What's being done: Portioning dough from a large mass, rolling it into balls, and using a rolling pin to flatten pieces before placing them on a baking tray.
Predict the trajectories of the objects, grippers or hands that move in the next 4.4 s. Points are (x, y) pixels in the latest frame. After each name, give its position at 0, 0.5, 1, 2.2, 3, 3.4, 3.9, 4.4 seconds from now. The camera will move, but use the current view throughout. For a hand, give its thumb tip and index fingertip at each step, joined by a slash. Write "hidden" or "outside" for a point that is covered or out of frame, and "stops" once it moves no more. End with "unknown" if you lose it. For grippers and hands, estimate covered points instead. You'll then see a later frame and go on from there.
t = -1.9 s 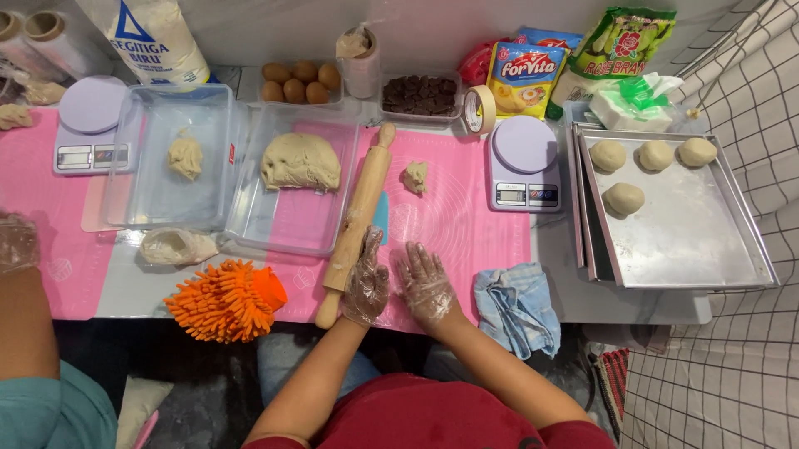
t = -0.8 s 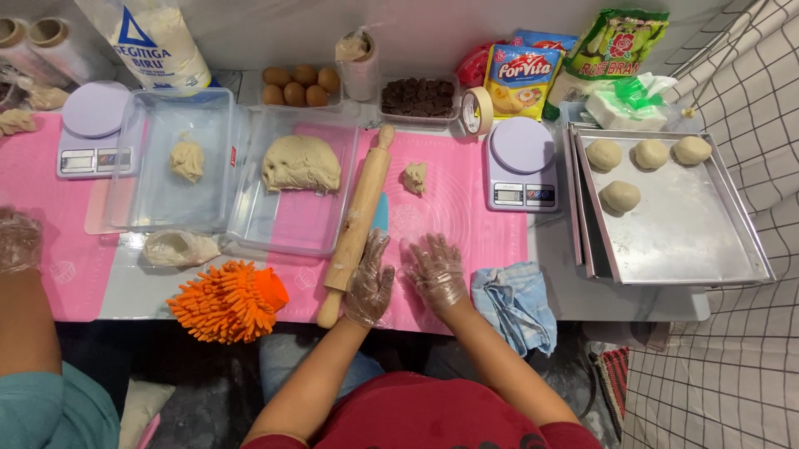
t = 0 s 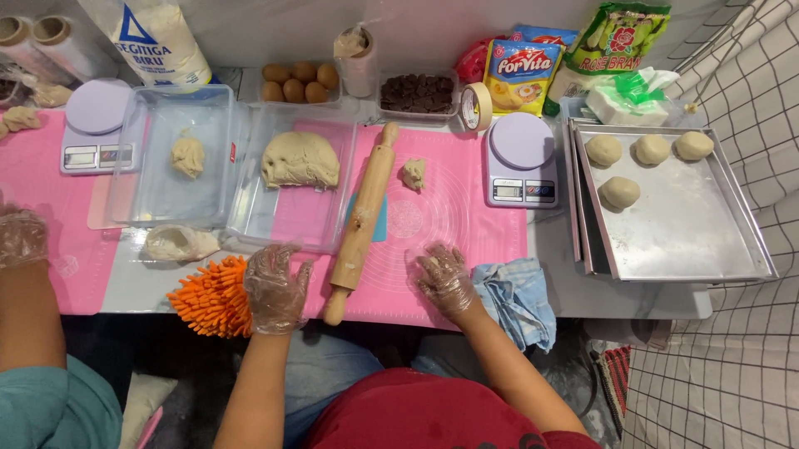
orange microfiber mitt: (217, 297) (217, 301) (214, 296) (225, 280) (223, 282) stops
left hand: (310, 261)/(296, 245) (311, 289)/(294, 270) (288, 280)/(261, 265) (319, 269)/(314, 255) (307, 276)/(300, 255) (309, 278)/(302, 256) (346, 268)/(348, 256) (367, 288)/(361, 251)
right hand: (417, 282)/(417, 259) (427, 275)/(424, 254) (432, 273)/(429, 252) (452, 170)/(453, 155) (471, 134)/(472, 129) (470, 126)/(470, 127) (421, 227)/(417, 205) (399, 229)/(409, 204)

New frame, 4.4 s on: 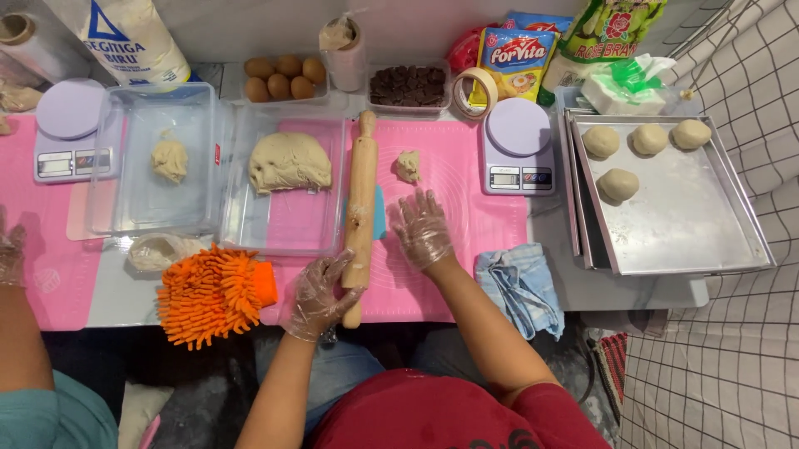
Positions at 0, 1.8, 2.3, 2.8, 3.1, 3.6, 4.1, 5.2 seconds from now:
small smooth dough ball: hidden (426, 235) hidden hidden hidden hidden (414, 252) (420, 242)
left hand: (361, 290)/(353, 252) (425, 335)/(421, 321) (366, 327)/(362, 281) (370, 327)/(363, 276) (371, 323)/(364, 276) stops
right hand: (391, 227)/(401, 201) (470, 217)/(469, 183) (411, 257)/(410, 248) (398, 261)/(411, 226) (391, 241)/(404, 209) (397, 236)/(411, 205) (435, 217)/(435, 193) (411, 220)/(416, 216)

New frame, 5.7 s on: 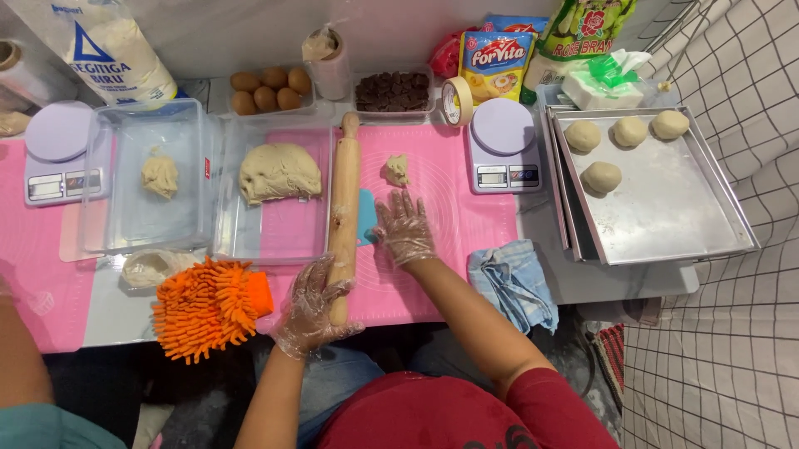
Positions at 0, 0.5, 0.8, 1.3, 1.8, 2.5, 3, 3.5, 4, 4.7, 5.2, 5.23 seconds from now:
small smooth dough ball: hidden hidden hidden hidden (415, 251) hidden hidden (416, 235) hidden hidden hidden hidden
left hand: (366, 326)/(355, 282) (366, 325)/(356, 282) (359, 301)/(360, 280) (365, 323)/(357, 284) (366, 326)/(355, 283) (365, 322)/(357, 282) (364, 326)/(355, 282) (363, 325)/(355, 282) (365, 325)/(356, 281) (365, 325)/(355, 282) (359, 297)/(358, 281) (360, 298)/(359, 281)
right hand: (373, 231)/(377, 206) (388, 272)/(387, 245) (407, 286)/(399, 264) (400, 252)/(394, 224) (416, 228)/(417, 206) (428, 290)/(409, 269) (398, 223)/(408, 211) (420, 215)/(415, 200) (402, 269)/(401, 260) (382, 240)/(391, 217) (391, 261)/(389, 247) (390, 261)/(388, 249)

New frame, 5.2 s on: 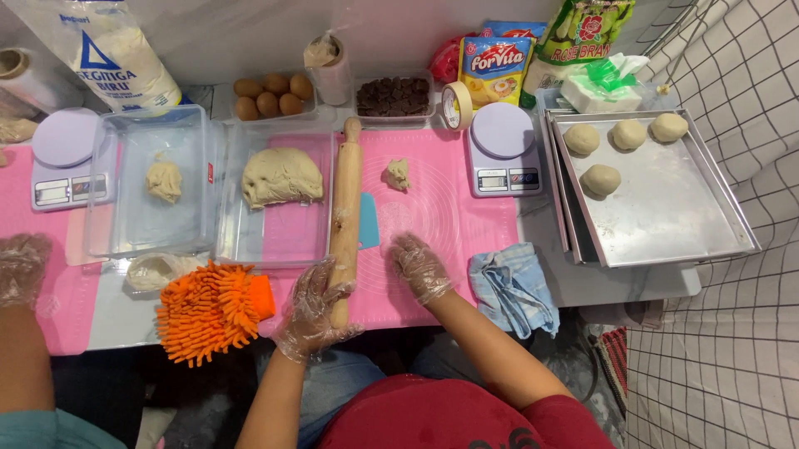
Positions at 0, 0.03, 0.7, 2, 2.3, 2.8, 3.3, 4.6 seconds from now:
left hand: (360, 298)/(359, 283) (361, 299)/(360, 283) (367, 323)/(355, 283) stops
right hand: (392, 262)/(390, 248) (391, 263)/(389, 251) (395, 239)/(401, 232) (397, 266)/(387, 247) (401, 255)/(397, 236) (405, 249)/(407, 230) (379, 250)/(380, 217) (401, 225)/(410, 216)

